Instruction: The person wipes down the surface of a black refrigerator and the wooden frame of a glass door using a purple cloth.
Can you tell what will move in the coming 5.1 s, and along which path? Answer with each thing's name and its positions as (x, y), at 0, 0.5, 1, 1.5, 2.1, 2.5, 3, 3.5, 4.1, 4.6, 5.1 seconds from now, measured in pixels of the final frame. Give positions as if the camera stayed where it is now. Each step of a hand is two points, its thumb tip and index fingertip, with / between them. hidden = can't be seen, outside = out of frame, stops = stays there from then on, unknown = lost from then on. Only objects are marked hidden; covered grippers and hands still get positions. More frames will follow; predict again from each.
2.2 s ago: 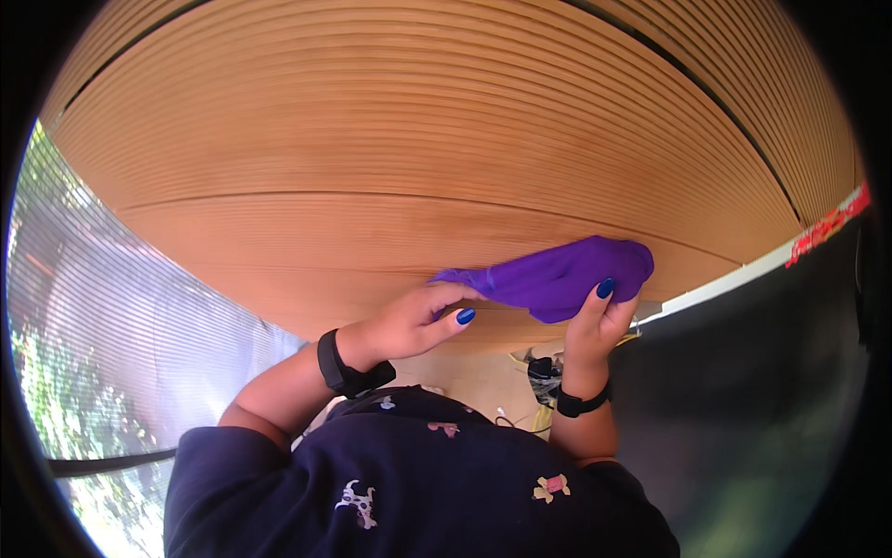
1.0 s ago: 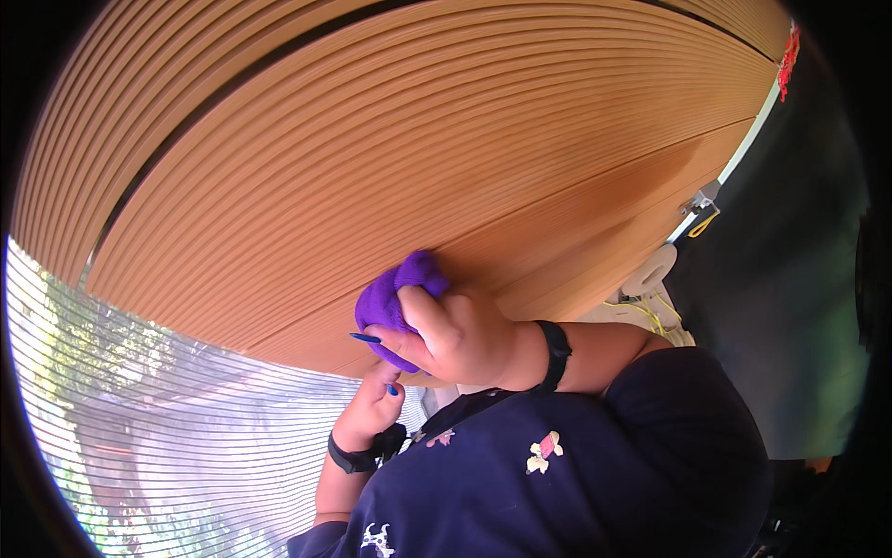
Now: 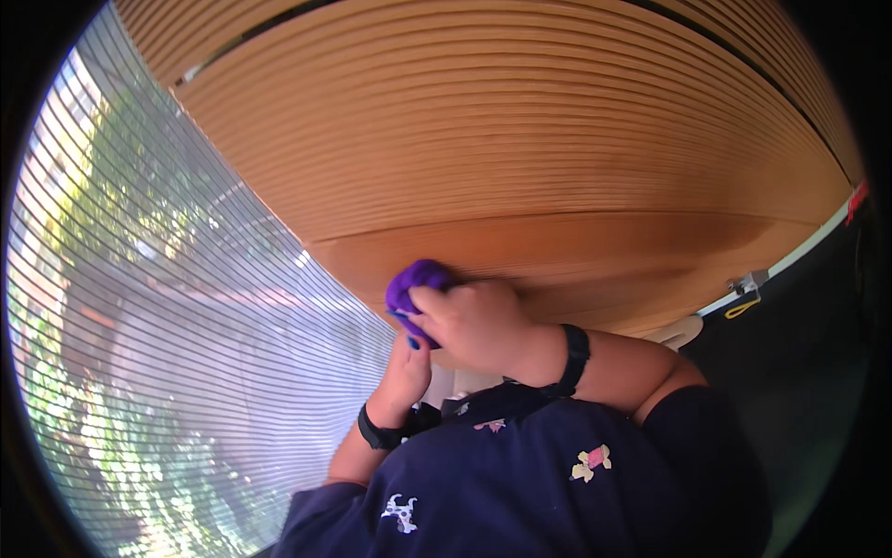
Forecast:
purple cloth: (418, 290) (580, 285) (431, 290) (426, 295) (493, 292) (416, 299) (446, 298) (640, 286) (644, 293) (507, 297) (545, 292)
left hand: (419, 334)/(443, 322) (564, 340)/(554, 325) (421, 346)/(426, 306) (423, 335)/(437, 313) (478, 332)/(483, 328) (411, 343)/(413, 334) (446, 344)/(451, 321) (646, 339)/(634, 316) (623, 364)/(609, 360) (527, 378)/(527, 368) (556, 361)/(543, 351)
right hand: (413, 324)/(427, 310) (581, 285)/(591, 271) (421, 308)/(438, 274) (417, 316)/(427, 289) (482, 307)/(492, 283) (416, 317)/(427, 284) (446, 320)/(457, 292) (641, 295)/(647, 284) (651, 280)/(653, 271) (509, 318)/(522, 308) (563, 311)/(576, 307)

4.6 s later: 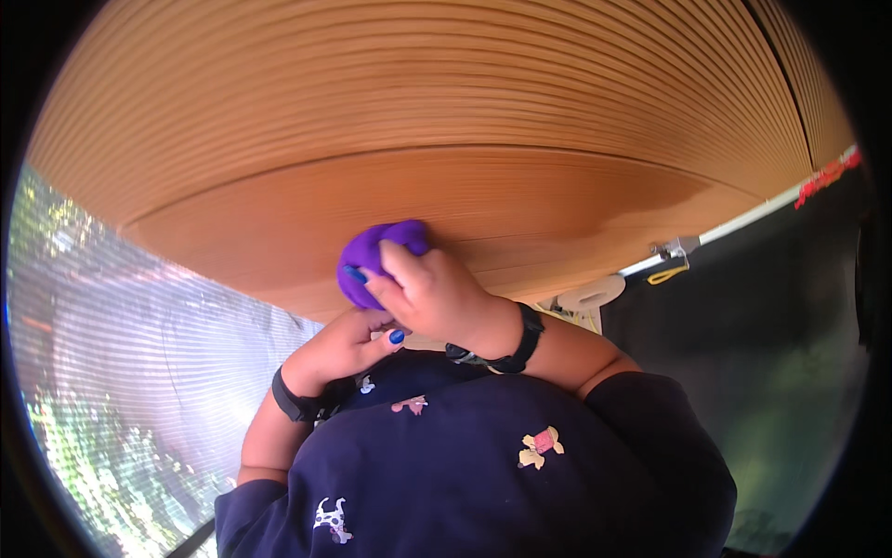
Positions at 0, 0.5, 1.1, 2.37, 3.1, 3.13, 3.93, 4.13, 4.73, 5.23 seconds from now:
purple cloth: (376, 257) (418, 251) (597, 233) (470, 264) (264, 295) (262, 296) (421, 274) (418, 273) (275, 275) (207, 232)
left hand: (405, 344)/(411, 331) (434, 326)/(429, 313) (589, 242)/(579, 265) (451, 269)/(444, 283) (246, 294)/(257, 318) (241, 295)/(252, 320) (423, 283)/(424, 294) (420, 287)/(413, 305) (285, 290)/(291, 291) (185, 256)/(235, 266)
right hand: (374, 281)/(387, 269) (432, 272)/(448, 268) (633, 229)/(627, 228) (486, 276)/(498, 271) (269, 327)/(280, 305) (265, 330)/(275, 306) (435, 308)/(429, 272) (421, 311)/(413, 269) (297, 315)/(285, 268) (217, 282)/(212, 229)

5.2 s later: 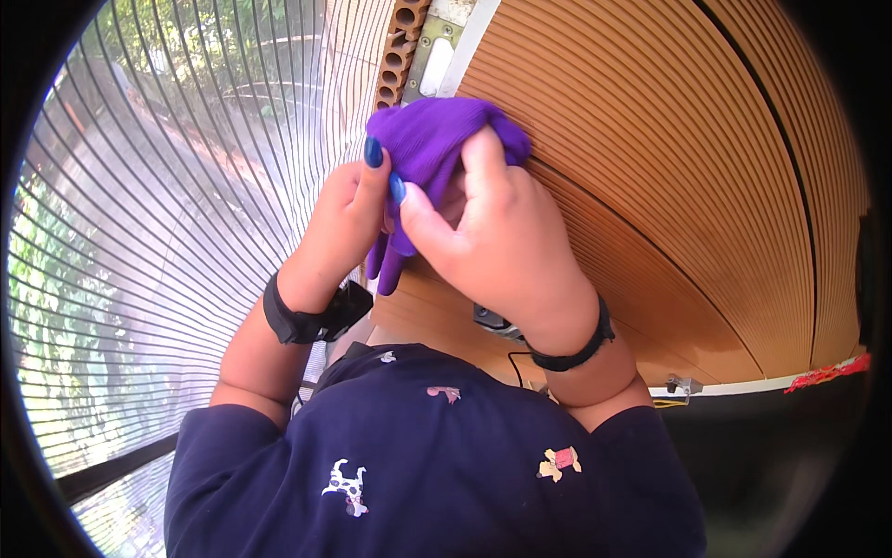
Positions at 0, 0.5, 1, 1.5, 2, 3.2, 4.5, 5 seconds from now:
purple cloth: (435, 146) (408, 170) (629, 175) outside (620, 66) (709, 267) (716, 329) (699, 360)
left hand: (386, 146)/(407, 196) (374, 191)/(415, 191) (586, 270)/(609, 169) (536, 178)/(538, 119) (580, 181)/(593, 93) (695, 335)/(720, 296) (690, 407)/(719, 346) (675, 406)/(708, 373)
right hand: (422, 197)/(454, 150) (405, 208)/(430, 196) (735, 213)/(730, 197) (548, 59)/(562, 62) (690, 149)/(687, 167) (720, 313)/(719, 297) (758, 407)/(763, 367) (685, 387)/(732, 375)

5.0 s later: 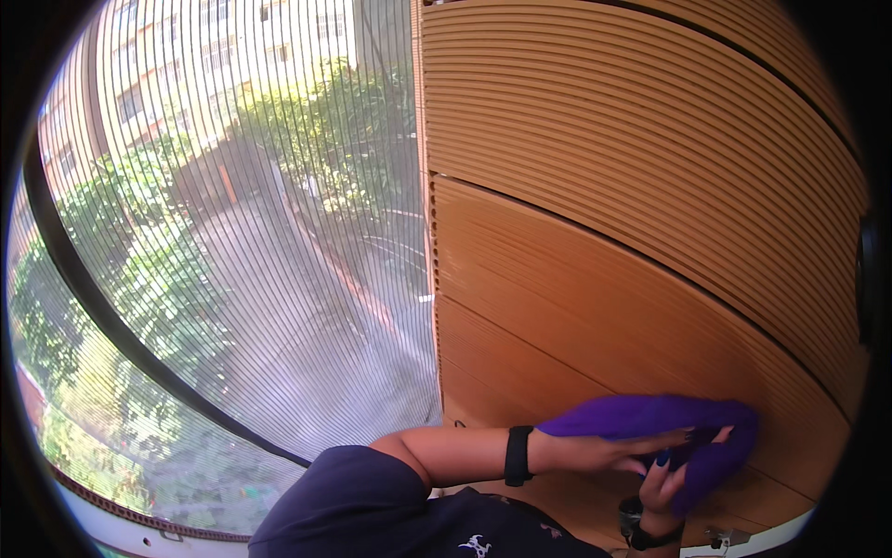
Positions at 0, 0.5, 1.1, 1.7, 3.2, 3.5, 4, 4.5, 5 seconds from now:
purple cloth: (669, 424) (613, 406) (640, 410) (634, 462) (624, 487) (654, 503) (738, 537) (666, 513) (651, 498)
left hand: (641, 481)/(683, 437) (584, 445)/(618, 422) (605, 464)/(632, 432) (597, 477)/(619, 460) (597, 495)/(631, 462) (614, 507)/(653, 473) outside/(740, 549) (621, 555)/(669, 517) (608, 507)/(639, 457)
right hand: (663, 461)/(725, 433) (607, 440)/(641, 398) (617, 474)/(636, 434) (617, 491)/(631, 450) (610, 532)/(628, 480) (664, 531)/(663, 491) (728, 534)/(750, 520) (633, 517)/(645, 495) (640, 516)/(667, 477)

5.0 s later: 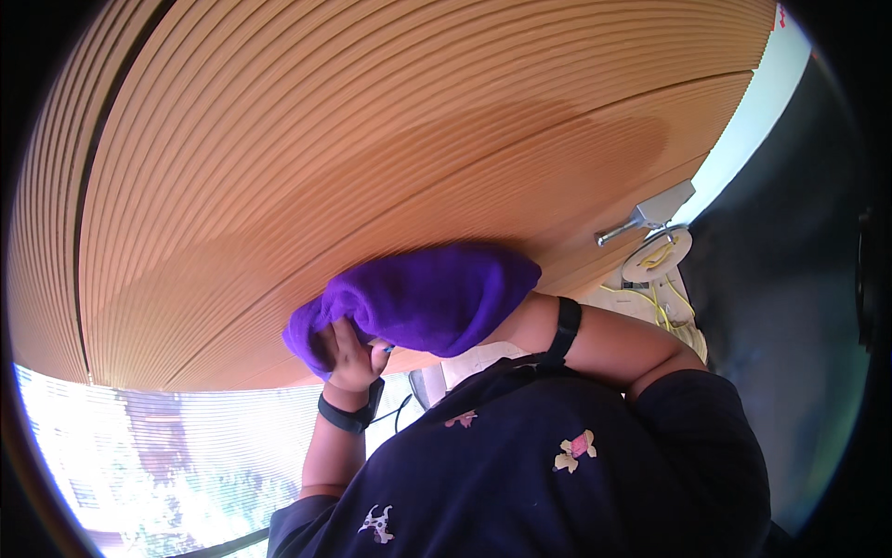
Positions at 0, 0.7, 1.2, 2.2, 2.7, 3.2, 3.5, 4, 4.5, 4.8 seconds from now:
purple cloth: (404, 300) (636, 149) (638, 77) (201, 313) hidden hidden hidden (63, 307) (61, 297) (53, 193)
left hand: (392, 342)/(331, 298) (674, 236)/(676, 138) (681, 200)/(665, 79) (229, 368)/(173, 325) (203, 180)/(90, 72) unknown
right hand: (393, 337)/(360, 286) (621, 165)/(640, 124) (628, 97)/(649, 57) (202, 368)/(165, 323) (191, 37)/outside unknown

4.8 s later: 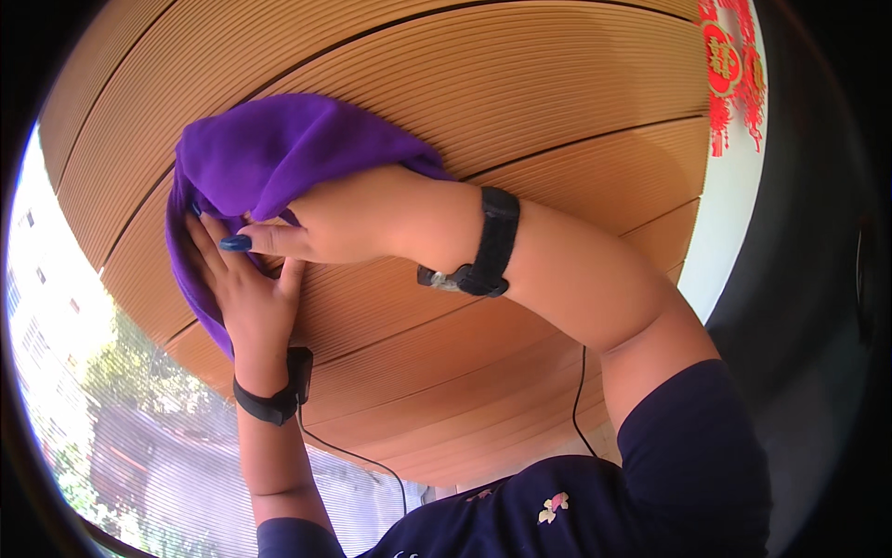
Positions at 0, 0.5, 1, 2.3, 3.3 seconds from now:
purple cloth: (265, 160) (579, 19) (641, 54) (669, 232) (652, 298)
left hand: (300, 244)/(208, 209) (591, 126)/(547, 28) (683, 122)/(666, 55) (653, 289)/(660, 244) (652, 357)/(646, 315)
right hand: (249, 242)/(256, 220) (591, 64)/(563, 45) (676, 63)/(651, 49) (681, 272)/(683, 241) (679, 304)/(671, 294)

